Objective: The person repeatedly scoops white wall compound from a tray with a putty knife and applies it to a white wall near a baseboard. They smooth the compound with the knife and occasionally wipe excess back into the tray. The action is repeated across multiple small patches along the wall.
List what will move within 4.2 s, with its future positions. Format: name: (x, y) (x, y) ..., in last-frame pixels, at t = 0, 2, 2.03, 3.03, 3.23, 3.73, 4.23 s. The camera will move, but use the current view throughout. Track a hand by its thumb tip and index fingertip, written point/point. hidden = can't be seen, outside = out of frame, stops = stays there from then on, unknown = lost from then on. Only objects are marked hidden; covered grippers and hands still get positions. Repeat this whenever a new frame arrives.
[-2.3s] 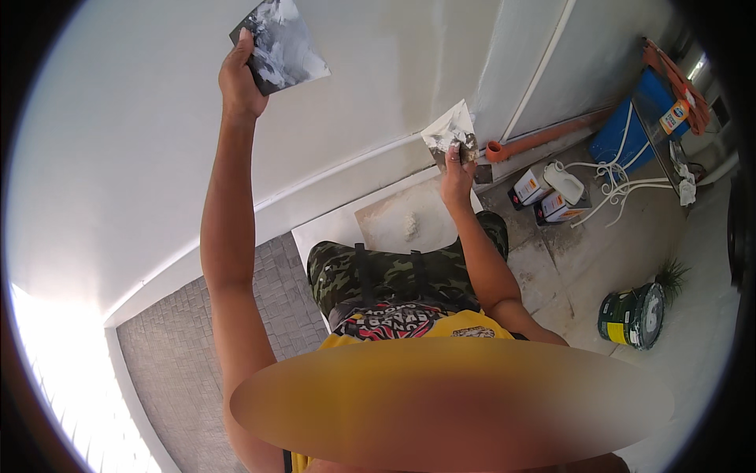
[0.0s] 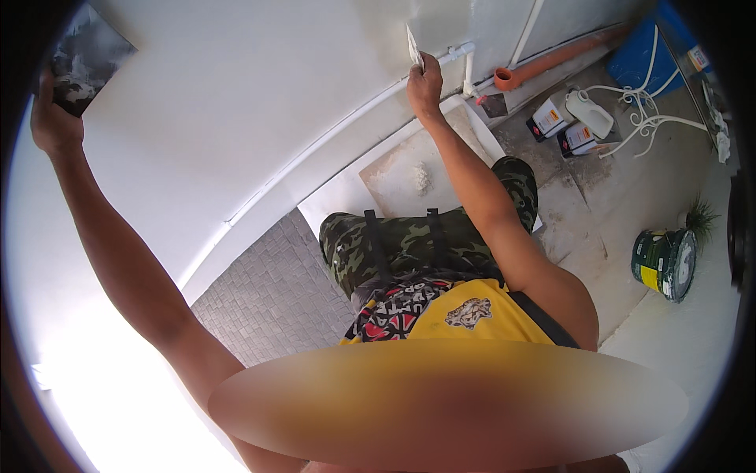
small rusty steel putty blade: (415, 47) (425, 58) (435, 57) (432, 48) (465, 17) (471, 7) (462, 31)
right hand: (417, 63)/(421, 50) (416, 68)/(427, 52) (420, 68)/(431, 54) (428, 61)/(434, 46) (453, 33)/(466, 16) (458, 26)/(468, 8) (453, 47)/(457, 29)

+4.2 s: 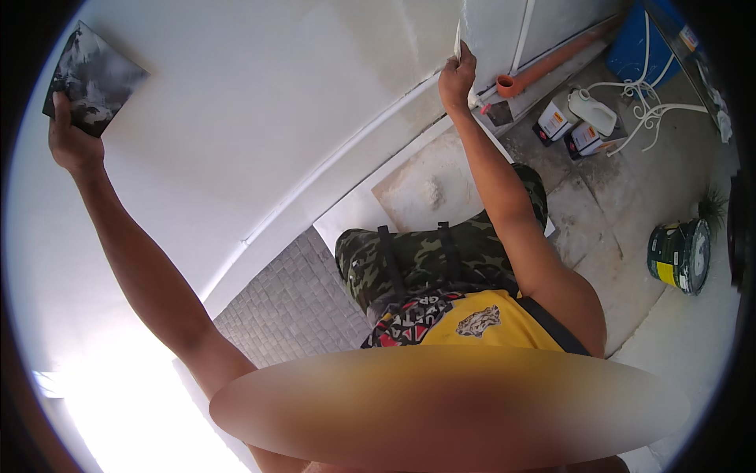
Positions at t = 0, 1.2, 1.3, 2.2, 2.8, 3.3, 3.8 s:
large dark steel putty blade: (93, 78) (87, 86) (88, 86) (92, 80) (99, 81) (101, 96) (105, 117)
small rusty steel putty blade: (458, 41) (447, 72) (448, 72) (414, 60) (409, 67) (420, 59) (429, 37)
left hand: (57, 98)/(72, 80) (50, 103)/(65, 86) (50, 104)/(65, 87) (55, 101)/(68, 82) (72, 103)/(65, 88) unknown
right hand: (451, 58)/(454, 41) (440, 76)/(447, 75) (442, 73)/(447, 70) (412, 76)/(425, 57) (407, 87)/(415, 68) (415, 76)/(423, 55) (417, 54)/(430, 36)

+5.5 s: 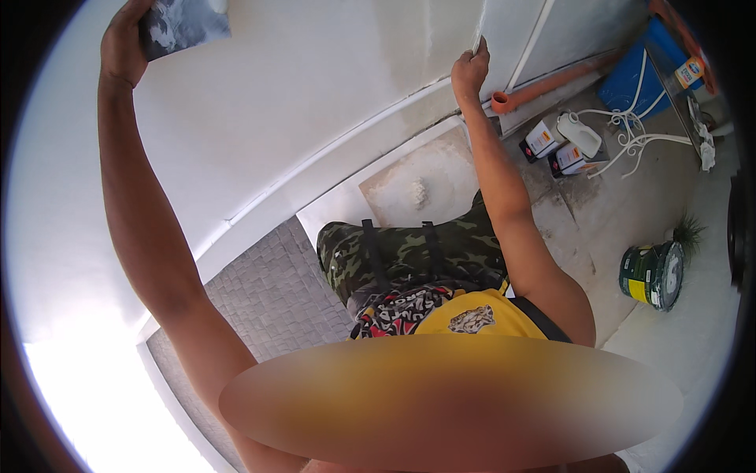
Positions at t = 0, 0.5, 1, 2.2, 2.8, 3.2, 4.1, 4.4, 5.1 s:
large dark steel putty blade: (187, 24) (189, 11) (192, 8) (202, 2) outside (233, 24) outside outside (390, 135)
small rusty steel putty blade: (478, 35) (418, 41) (415, 21) outside outside (410, 214) (435, 52) (424, 92) (409, 157)
left hand: outside outside outside outside outside (188, 24)/(214, 8) outside outside (368, 154)/(385, 131)
right hand: (468, 51)/(479, 36) (417, 59)/(429, 37) (415, 43)/(435, 19) outside outside (420, 200)/(413, 195) (423, 67)/(444, 52) (422, 98)/(418, 98) (436, 146)/(424, 139)

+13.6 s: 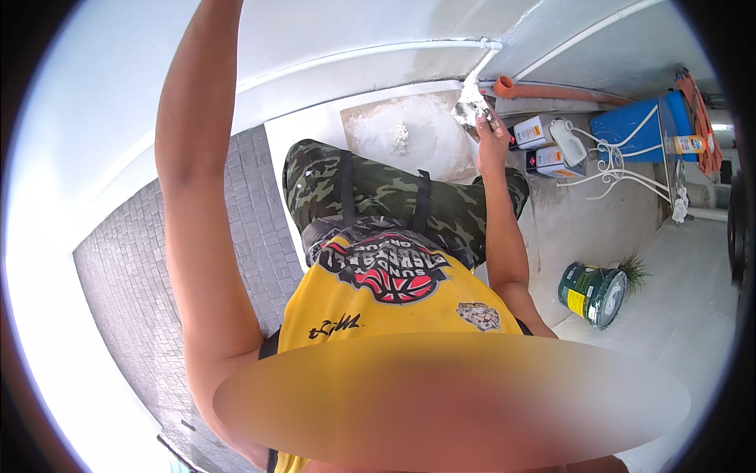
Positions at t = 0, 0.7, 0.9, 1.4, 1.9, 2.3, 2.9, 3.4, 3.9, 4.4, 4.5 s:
large dark steel putty blade: hidden (390, 101) (391, 76) (407, 118) (404, 122) (391, 79) (404, 120) (379, 88) (369, 81) (367, 79) (384, 100)
small rusty steel putty blade: (475, 109) (456, 141) (438, 150) (473, 151) (434, 147) (442, 149) (447, 146) (449, 148) (442, 126) (439, 124) (424, 125)
right hand: (481, 117)/(481, 103) (461, 144)/(452, 123) (467, 141)/(451, 132) (485, 146)/(473, 135) (444, 168)/(440, 143) (469, 146)/(455, 136) (458, 172)/(460, 131) (468, 160)/(440, 137) (456, 140)/(433, 125) (437, 145)/(429, 118) (435, 148)/(424, 119)

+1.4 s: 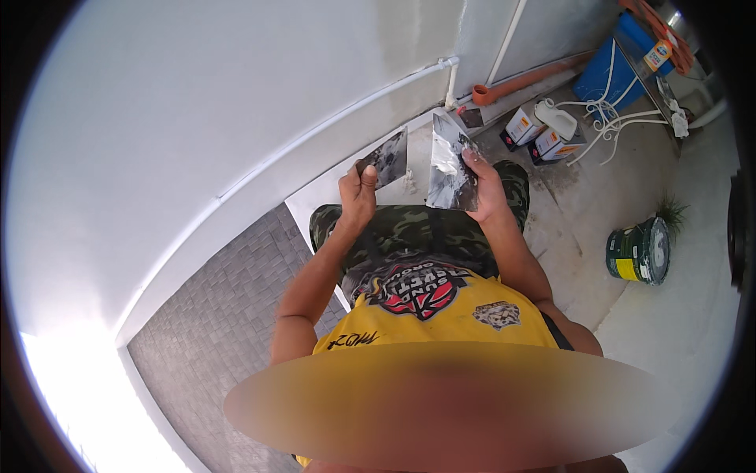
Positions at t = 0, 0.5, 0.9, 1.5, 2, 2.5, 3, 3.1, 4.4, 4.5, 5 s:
large dark steel putty blade: (385, 160) (389, 163) (352, 133) (385, 162) (351, 143) (340, 141) (340, 139) (362, 151) (355, 135) (313, 110) outside
small rusty steel putty blade: (452, 166) (411, 176) (428, 175) (416, 170) (421, 171) (407, 155) (403, 155) (397, 161) (413, 169) (424, 167) (429, 69)
left hand: (377, 166)/(384, 159) (373, 158)/(386, 154) (334, 160)/(349, 137) (359, 151)/(374, 149) (334, 134)/(345, 128) (330, 127)/(343, 124) (311, 133)/(323, 126) (344, 147)/(356, 141) (331, 119)/(342, 114) (282, 102)/(296, 93) unknown
right hand: (460, 157)/(447, 152) (428, 190)/(412, 170) (450, 162)/(434, 159) (434, 189)/(420, 154) (443, 176)/(408, 166) (424, 163)/(399, 158) (411, 173)/(390, 153) (415, 176)/(393, 155) (435, 183)/(409, 172) (435, 172)/(415, 158) (421, 74)/(426, 70)

